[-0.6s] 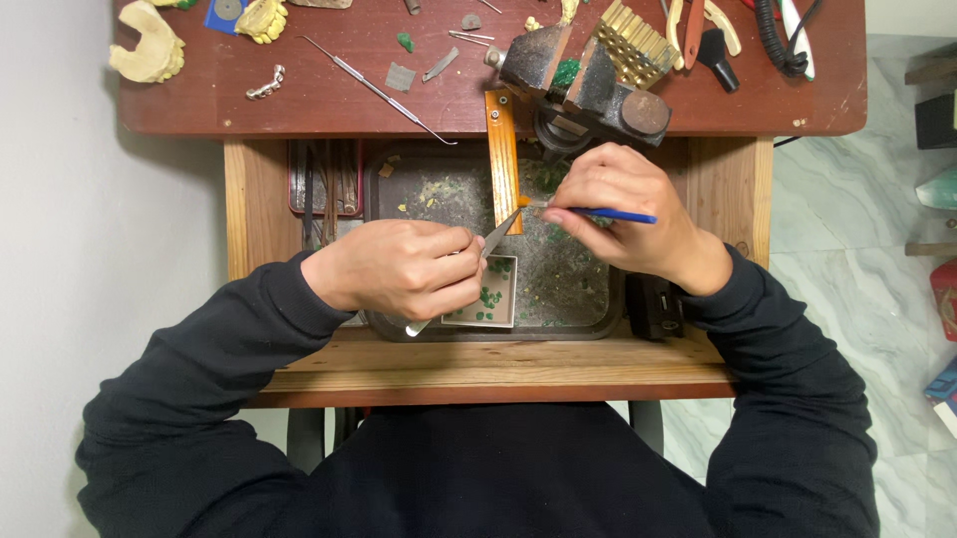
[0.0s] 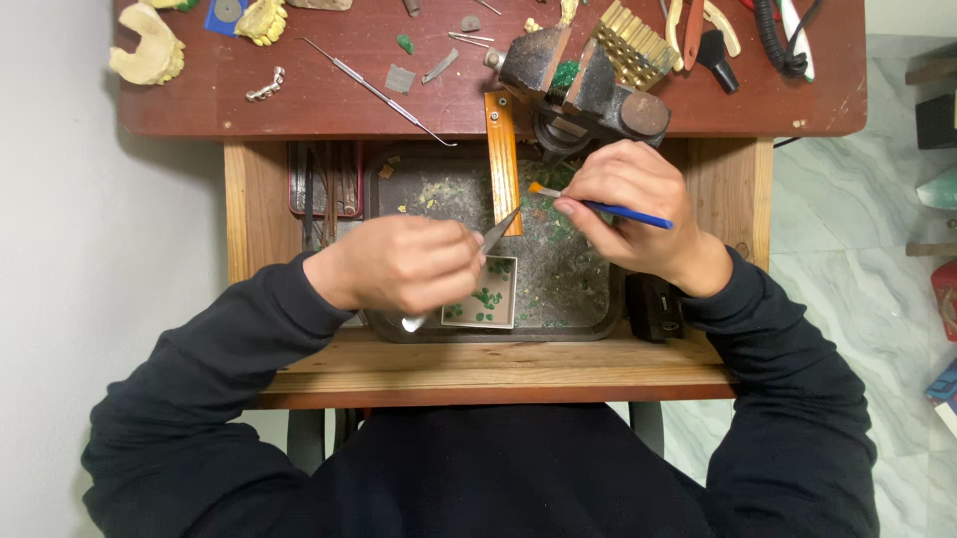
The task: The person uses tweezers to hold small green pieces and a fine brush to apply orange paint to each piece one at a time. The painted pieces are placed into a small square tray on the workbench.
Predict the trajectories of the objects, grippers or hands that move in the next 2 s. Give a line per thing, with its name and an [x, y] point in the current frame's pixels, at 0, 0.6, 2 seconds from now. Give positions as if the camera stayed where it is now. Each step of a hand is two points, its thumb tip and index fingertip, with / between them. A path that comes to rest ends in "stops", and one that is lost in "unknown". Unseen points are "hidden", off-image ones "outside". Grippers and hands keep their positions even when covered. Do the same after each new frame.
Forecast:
metal tweezers: [470, 265] [417, 178] [452, 255]
small green piece: [522, 206] [512, 183] [521, 193]
left hand: [480, 268]/[474, 269] [425, 174]/[418, 167] [456, 269]/[461, 265]

